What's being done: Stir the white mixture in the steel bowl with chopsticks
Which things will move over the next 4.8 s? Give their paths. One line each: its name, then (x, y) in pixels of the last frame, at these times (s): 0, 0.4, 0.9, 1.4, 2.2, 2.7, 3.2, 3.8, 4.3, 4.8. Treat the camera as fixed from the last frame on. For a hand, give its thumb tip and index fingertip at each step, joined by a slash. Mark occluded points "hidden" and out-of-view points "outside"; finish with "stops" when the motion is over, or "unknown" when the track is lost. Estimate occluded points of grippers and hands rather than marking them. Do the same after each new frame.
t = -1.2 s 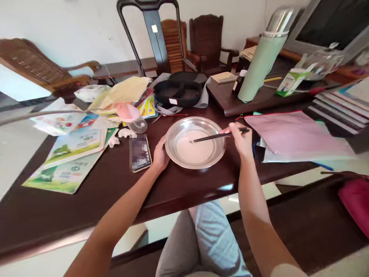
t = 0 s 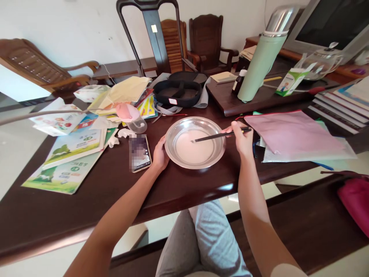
pair of black chopsticks: (221, 135) (223, 136) (221, 140) (212, 141) (213, 140) (214, 137) (221, 137) (213, 139) (214, 138) (219, 136)
right hand: (231, 122)/(227, 134) (233, 121)/(228, 135) (231, 122)/(227, 136) (222, 128)/(220, 137) (222, 127)/(221, 137) (223, 126)/(222, 135) (230, 123)/(226, 135) (223, 127)/(221, 136) (222, 127)/(220, 136) (228, 123)/(226, 134)

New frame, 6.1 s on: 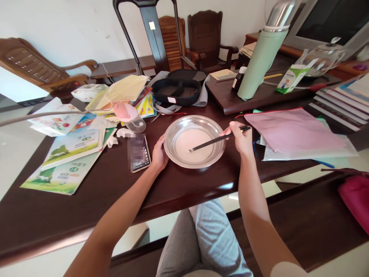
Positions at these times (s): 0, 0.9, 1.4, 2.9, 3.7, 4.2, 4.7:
pair of black chopsticks: (220, 138) (215, 140) (213, 137) (216, 139) (220, 139) (212, 138) (217, 136)
right hand: (229, 122)/(225, 135) (225, 125)/(222, 136) (221, 127)/(220, 135) (225, 125)/(223, 136) (230, 122)/(226, 135) (222, 128)/(219, 136) (226, 125)/(222, 135)

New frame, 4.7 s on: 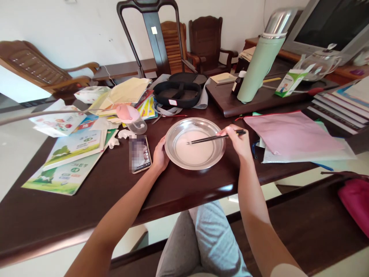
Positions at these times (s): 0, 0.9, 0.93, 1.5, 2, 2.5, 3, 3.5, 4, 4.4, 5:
pair of black chopsticks: (217, 138) (223, 140) (220, 141) (215, 137) (224, 138) (222, 142) (215, 142) (217, 138) (226, 138) (225, 138) (214, 139)
right hand: (226, 127)/(222, 137) (233, 123)/(228, 137) (230, 125)/(226, 137) (223, 127)/(222, 136) (235, 122)/(230, 136) (233, 124)/(229, 138) (223, 128)/(222, 138) (228, 125)/(225, 136) (237, 121)/(231, 135) (235, 122)/(231, 135) (223, 128)/(221, 137)

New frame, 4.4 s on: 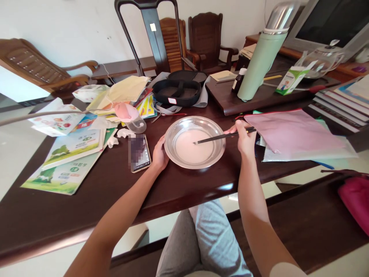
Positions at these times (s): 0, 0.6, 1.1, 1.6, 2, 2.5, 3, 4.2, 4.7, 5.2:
pair of black chopsticks: (225, 136) (214, 138) (220, 136) (227, 137) (226, 137) (220, 140) (215, 137) (215, 136) (225, 137) (222, 141)
right hand: (236, 120)/(231, 134) (223, 127)/(221, 136) (230, 122)/(227, 134) (239, 119)/(233, 134) (240, 120)/(232, 134) (231, 124)/(227, 136) (224, 127)/(223, 136) (226, 126)/(224, 136) (238, 120)/(233, 134) (231, 124)/(228, 137)

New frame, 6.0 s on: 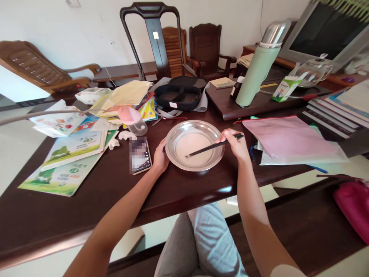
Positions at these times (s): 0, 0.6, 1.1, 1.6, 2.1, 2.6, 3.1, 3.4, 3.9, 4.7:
pair of black chopsticks: (215, 145) (224, 141) (218, 145) (212, 142) (222, 139) (223, 142) (215, 144) (222, 142) (214, 142) (210, 143)
right hand: (225, 131)/(223, 142) (234, 126)/(230, 139) (227, 129)/(225, 141) (221, 133)/(220, 141) (231, 127)/(227, 138) (233, 125)/(229, 139) (223, 130)/(222, 141) (232, 126)/(228, 139) (223, 130)/(222, 140) (217, 132)/(216, 141)

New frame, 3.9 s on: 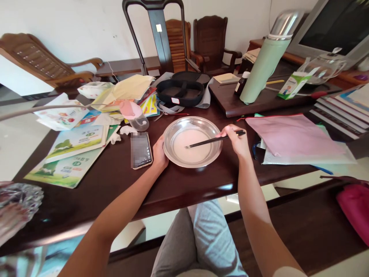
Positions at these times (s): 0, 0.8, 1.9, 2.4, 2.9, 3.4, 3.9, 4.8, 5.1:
pair of black chopsticks: (216, 139) (211, 140) (221, 137) (219, 140) (210, 141) (208, 138) (209, 137) (207, 141) (214, 141)
left hand: (166, 137)/(169, 133) (161, 137)/(166, 136) (158, 136)/(163, 136) (158, 137)/(162, 136) (163, 136)/(166, 139) (157, 134)/(163, 140) (157, 133)/(163, 139) (159, 138)/(164, 143) (161, 139)/(165, 146)
right hand: (225, 127)/(223, 137) (220, 128)/(218, 138) (231, 122)/(226, 136) (227, 124)/(223, 137) (221, 129)/(218, 139) (216, 130)/(213, 138) (214, 130)/(213, 138) (219, 128)/(216, 139) (220, 122)/(219, 137)

